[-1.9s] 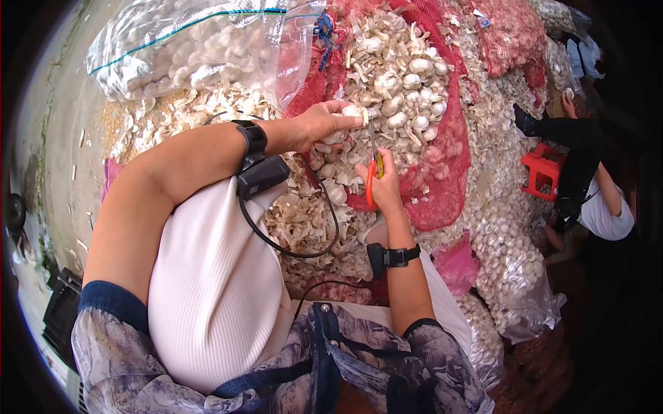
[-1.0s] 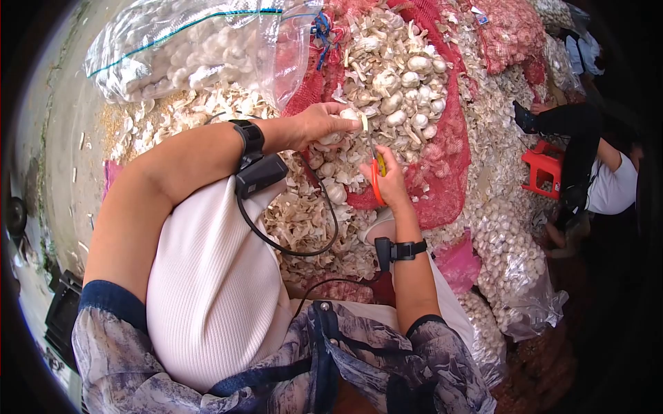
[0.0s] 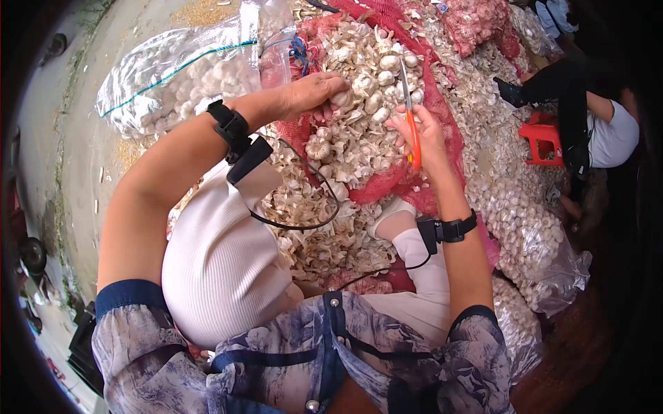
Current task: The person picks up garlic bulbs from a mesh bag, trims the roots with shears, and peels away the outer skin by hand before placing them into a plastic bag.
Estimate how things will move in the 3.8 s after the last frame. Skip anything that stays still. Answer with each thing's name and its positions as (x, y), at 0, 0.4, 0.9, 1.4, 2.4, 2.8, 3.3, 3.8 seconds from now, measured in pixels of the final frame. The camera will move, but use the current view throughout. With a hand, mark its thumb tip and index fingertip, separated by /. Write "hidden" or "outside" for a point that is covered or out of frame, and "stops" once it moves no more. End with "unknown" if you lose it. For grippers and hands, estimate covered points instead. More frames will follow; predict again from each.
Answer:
orange and yellow handled shears: (409, 116) (575, 200) (519, 217) (529, 221) (540, 237) (544, 226) (542, 245) (544, 240)
white garlic bulb: (341, 97) (571, 157) (497, 222) (504, 233) (526, 231) (533, 223) (520, 239) (514, 223)
left hand: (347, 84)/(347, 98) (600, 177)/(573, 147) (520, 231)/(486, 206) (514, 177)/(503, 185) (534, 246)/(527, 209) (536, 234)/(530, 206) (541, 224)/(513, 219) (518, 181)/(504, 202)
right hand: (395, 119)/(399, 112) (591, 191)/(556, 152) (521, 201)/(505, 201) (534, 214)/(520, 193) (558, 221)/(523, 220) (552, 212)/(526, 213) (545, 240)/(529, 223) (545, 240)/(528, 220)

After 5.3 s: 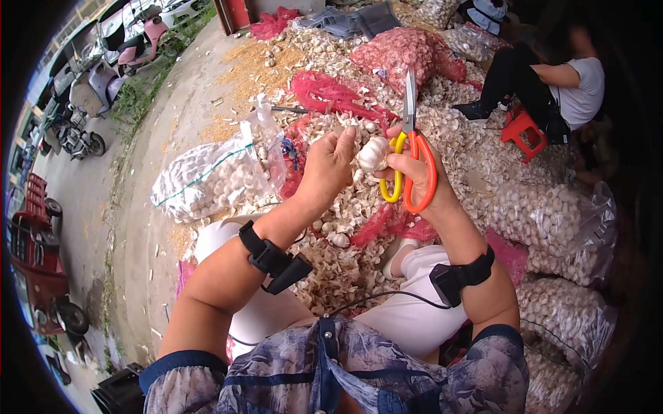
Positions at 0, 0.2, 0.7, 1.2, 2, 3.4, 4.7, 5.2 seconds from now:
orange and yellow handled shears: (408, 145) (414, 147) (413, 163) (410, 178) (445, 171) (404, 152) (408, 151) (413, 149)
white garlic bulb: (373, 154) (375, 144) (397, 158) hidden hidden hidden hidden hidden
left hand: (354, 134)/(359, 150) (383, 145)/(371, 145) (379, 168)/(366, 174) (349, 172)/(338, 174) (323, 225)/(324, 214) (368, 138)/(370, 132) (368, 154)/(373, 148) (377, 152)/(374, 128)
right hand: (390, 158)/(389, 137) (400, 144)/(396, 135) (407, 141)/(391, 158) (394, 173)/(389, 173) (430, 175)/(427, 170) (389, 152)/(380, 147) (399, 141)/(388, 150) (397, 149)/(391, 135)

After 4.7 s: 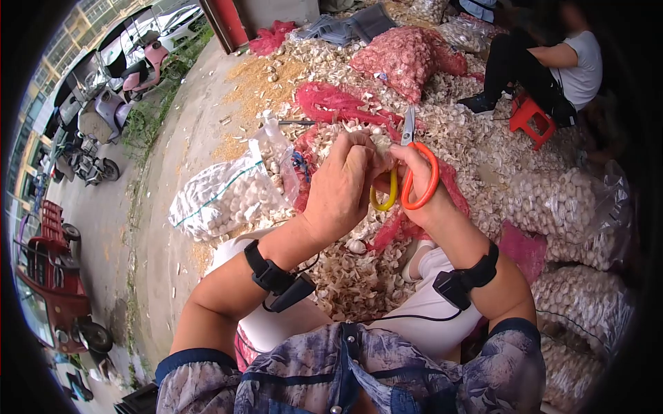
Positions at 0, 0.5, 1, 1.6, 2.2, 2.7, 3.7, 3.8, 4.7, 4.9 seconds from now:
orange and yellow handled shears: (407, 155) (412, 153) (400, 158) (391, 166) (397, 158) (386, 168) (402, 153) (404, 152) (403, 157) (390, 160)
white garlic bulb: (379, 155) (378, 159) (377, 168) (371, 181) (371, 175) (367, 184) (371, 167) (372, 165) (354, 159) (361, 164)
left hand: (367, 163)/(370, 158) (375, 160)/(370, 137) (361, 169)/(359, 162) (349, 178)/(351, 170) (356, 168)/(352, 162) (359, 179)/(349, 171) (375, 163)/(371, 165) (373, 161)/(371, 164) (372, 160)/(351, 149) (356, 153)/(349, 150)
right hand: (397, 146)/(388, 157) (395, 155)/(389, 142) (384, 178)/(382, 151) (377, 181)/(374, 166) (379, 177)/(379, 153) (377, 195)/(370, 166) (391, 169)/(383, 146) (393, 166)/(385, 146) (383, 161)/(380, 147) (363, 180)/(371, 153)

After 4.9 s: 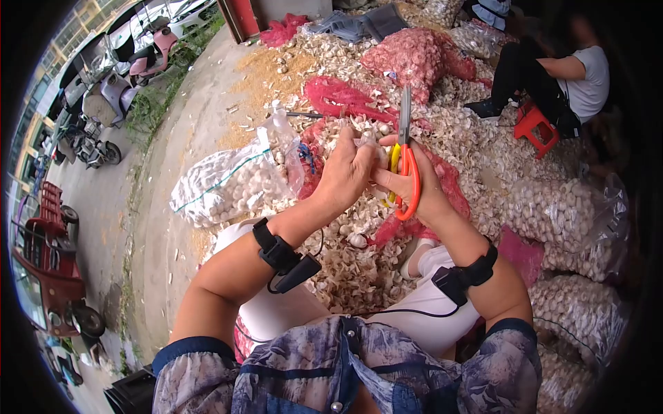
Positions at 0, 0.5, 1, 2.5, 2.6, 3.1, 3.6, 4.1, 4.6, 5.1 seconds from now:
orange and yellow handled shears: (402, 153) (418, 148) (418, 152) (419, 156) (426, 156) (469, 176) (457, 176) (447, 171) (432, 161) (417, 149)
white garlic bulb: (373, 155) (382, 148) (381, 149) (383, 164) (377, 173) hidden hidden hidden hidden hidden
white garlic bulb: hidden hidden hidden hidden hidden hidden hidden hidden (374, 144) (390, 158)
white garlic bulb: hidden hidden hidden hidden hidden hidden hidden hidden (355, 155) (368, 182)
left hand: (369, 145)/(361, 141) (358, 125)/(363, 137) (384, 143)/(384, 139) (392, 160)/(395, 171) (392, 174)/(390, 175) (312, 158)/(312, 148) (338, 221)/(340, 203) (340, 225)/(338, 209) (374, 129)/(374, 150) (382, 146)/(382, 160)
right hand: (376, 170)/(384, 145) (398, 157)/(395, 139) (397, 154)/(397, 140) (400, 173)/(400, 153) (409, 172)/(411, 154) (454, 184)/(456, 173) (442, 189)/(443, 173) (435, 184)/(440, 170) (415, 178)/(418, 160) (397, 158)/(397, 148)

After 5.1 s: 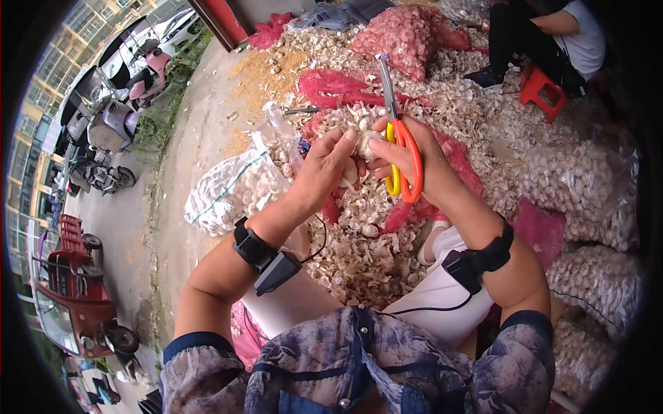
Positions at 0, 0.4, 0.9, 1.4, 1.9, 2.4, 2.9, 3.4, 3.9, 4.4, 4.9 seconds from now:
orange and yellow handled shears: (396, 130) (395, 130) (387, 136) (396, 130) (394, 138) (390, 139) (387, 145) (388, 146) (393, 138) (393, 134) (408, 131)
white garlic bulb: (368, 145) (366, 145) (364, 150) (365, 144) (367, 148) (368, 144) (366, 142) (365, 142) (366, 139) (354, 143) (297, 133)
white garlic bulb: (348, 173) hidden hidden hidden (338, 155) hidden hidden hidden hidden hidden hidden
left hand: (356, 134)/(362, 148) (353, 146)/(356, 147) (353, 147)/(347, 148) (366, 149)/(360, 142) (360, 161)/(357, 148) (353, 146)/(350, 147) (363, 156)/(353, 147) (356, 157)/(344, 147) (355, 152)/(353, 158) (352, 150)/(361, 132) (302, 130)/(305, 137)
right hand: (373, 143)/(375, 132) (378, 137)/(374, 133) (372, 144)/(366, 138) (377, 133)/(379, 130) (377, 137)/(373, 138) (374, 131)/(362, 149) (373, 130)/(365, 151) (378, 131)/(368, 145) (376, 136)/(370, 143) (377, 151)/(369, 133) (387, 139)/(386, 131)

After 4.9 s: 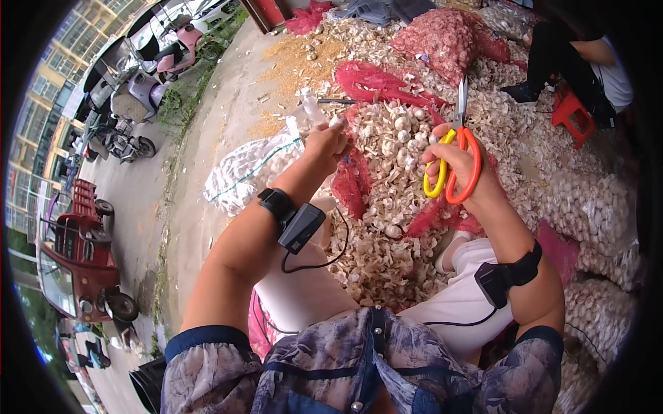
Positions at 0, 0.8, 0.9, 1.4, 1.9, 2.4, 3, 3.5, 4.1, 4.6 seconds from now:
orange and yellow handled shears: (458, 141) (423, 154) (426, 150) (436, 149) (443, 148) (449, 146) (451, 146) (452, 147) (453, 146) (458, 146)
white garlic bulb: hidden (393, 152) (402, 157) (405, 162) (416, 156) (408, 153) (383, 150) (375, 168) (379, 184) (378, 181)
left hand: (344, 121)/(346, 129) (383, 127)/(397, 132) (392, 131)/(402, 136) (410, 144)/(417, 158) (416, 163)/(424, 157) (410, 163)/(422, 140) (401, 157)/(399, 154) (378, 127)/(389, 147) (399, 167)/(394, 182) (398, 174)/(401, 163)
right hand: (437, 145)/(435, 136) (397, 166)/(407, 155) (400, 161)/(409, 150) (413, 156)/(416, 148) (428, 148)/(420, 151) (432, 152)/(428, 146) (434, 147)/(434, 143) (434, 149)/(433, 147) (436, 147)/(434, 145) (440, 147)/(438, 144)

